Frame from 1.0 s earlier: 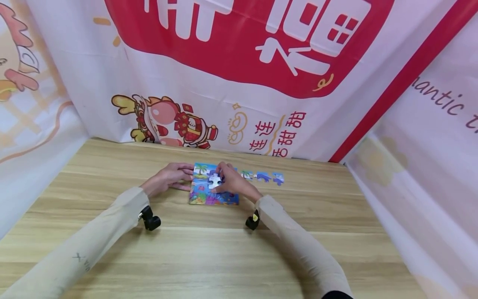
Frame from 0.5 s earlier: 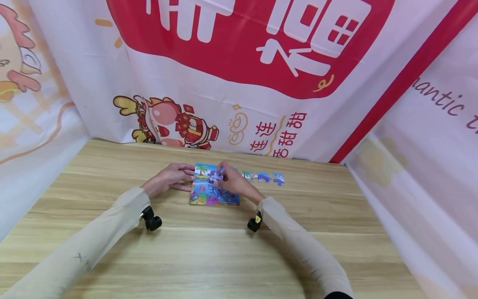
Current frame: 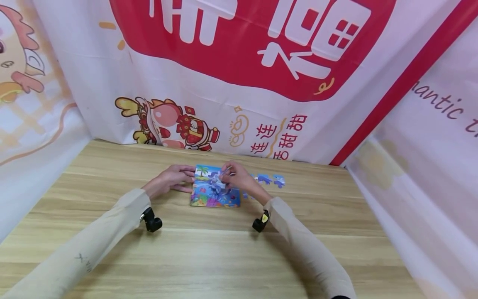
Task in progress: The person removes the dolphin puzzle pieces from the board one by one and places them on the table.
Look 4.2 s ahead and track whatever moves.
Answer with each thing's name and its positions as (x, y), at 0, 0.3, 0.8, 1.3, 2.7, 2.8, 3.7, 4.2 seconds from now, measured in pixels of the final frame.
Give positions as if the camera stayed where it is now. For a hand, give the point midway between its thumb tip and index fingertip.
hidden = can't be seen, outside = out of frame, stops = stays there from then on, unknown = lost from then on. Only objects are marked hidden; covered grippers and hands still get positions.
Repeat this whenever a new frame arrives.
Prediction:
white and purple dolphin-body puzzle piece: (218, 181) (223, 179) (241, 178) (256, 182) (268, 194) stops
right hand: (218, 175) (221, 173) (238, 172) (256, 177) (267, 189) (266, 189) (265, 185) (242, 183)

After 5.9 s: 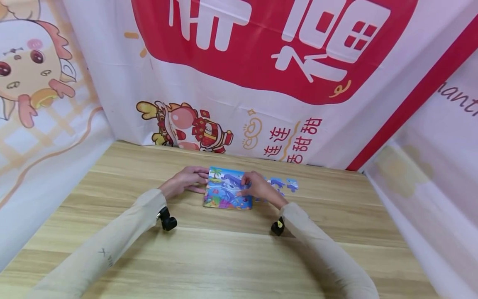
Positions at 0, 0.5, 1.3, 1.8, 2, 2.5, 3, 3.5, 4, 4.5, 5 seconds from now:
blue dolphin-tail edge puzzle piece: (243, 188) (245, 187) (244, 184) (262, 180) (273, 181) (289, 191) (295, 196) stops
right hand: (236, 190) (237, 191) (239, 187) (255, 181) (267, 180) (286, 187) (295, 195) (293, 197) (293, 194) (261, 193) (220, 190)

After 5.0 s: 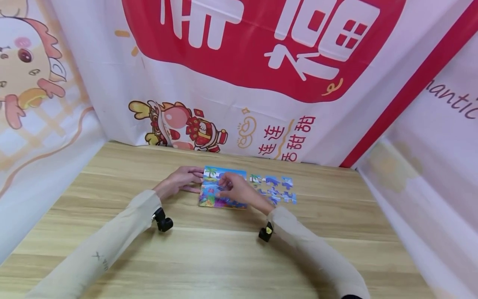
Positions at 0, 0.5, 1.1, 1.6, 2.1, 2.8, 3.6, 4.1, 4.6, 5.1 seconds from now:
green coral corner puzzle piece: (208, 200) (206, 200) (208, 198) (211, 194) (222, 196) (249, 202) (259, 210) stops
right hand: (215, 190) (205, 194) (207, 191) (210, 188) (224, 189) (249, 196) (259, 205) (258, 205) (257, 200) (242, 195)

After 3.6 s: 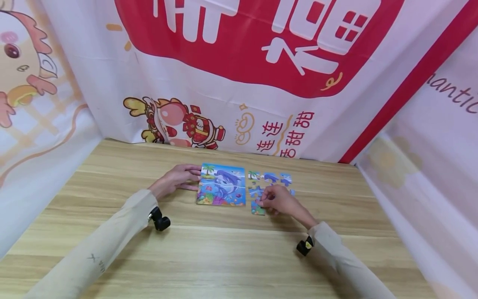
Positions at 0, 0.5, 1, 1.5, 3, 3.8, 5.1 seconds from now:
pink coral edge puzzle piece: (220, 200) (220, 200) (220, 200) (220, 200) (219, 199) (219, 193) (259, 196)
right hand: (257, 202) (257, 202) (255, 198) (241, 192) (216, 196) (219, 193) (261, 192)

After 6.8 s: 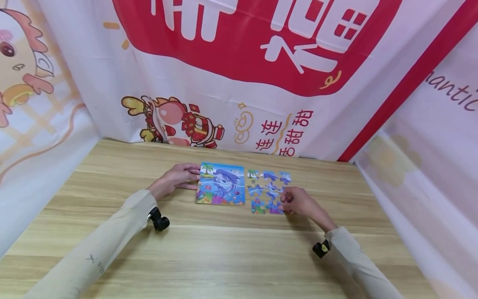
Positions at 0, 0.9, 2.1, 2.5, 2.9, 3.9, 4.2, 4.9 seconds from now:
blue corner puzzle piece with red fish: (237, 198) (237, 198) (237, 197) (237, 196) (237, 194) (259, 191) (273, 198) (291, 209)
right hand: (277, 204) (265, 194) (229, 193) (228, 193) (228, 189) (256, 186) (270, 190) (287, 200)

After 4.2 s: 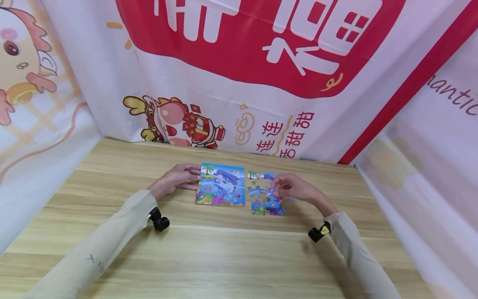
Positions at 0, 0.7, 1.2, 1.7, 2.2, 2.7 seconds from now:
blue corner puzzle piece with red fish: (273, 199) (291, 210) stops
right hand: (270, 191) (287, 201) stops

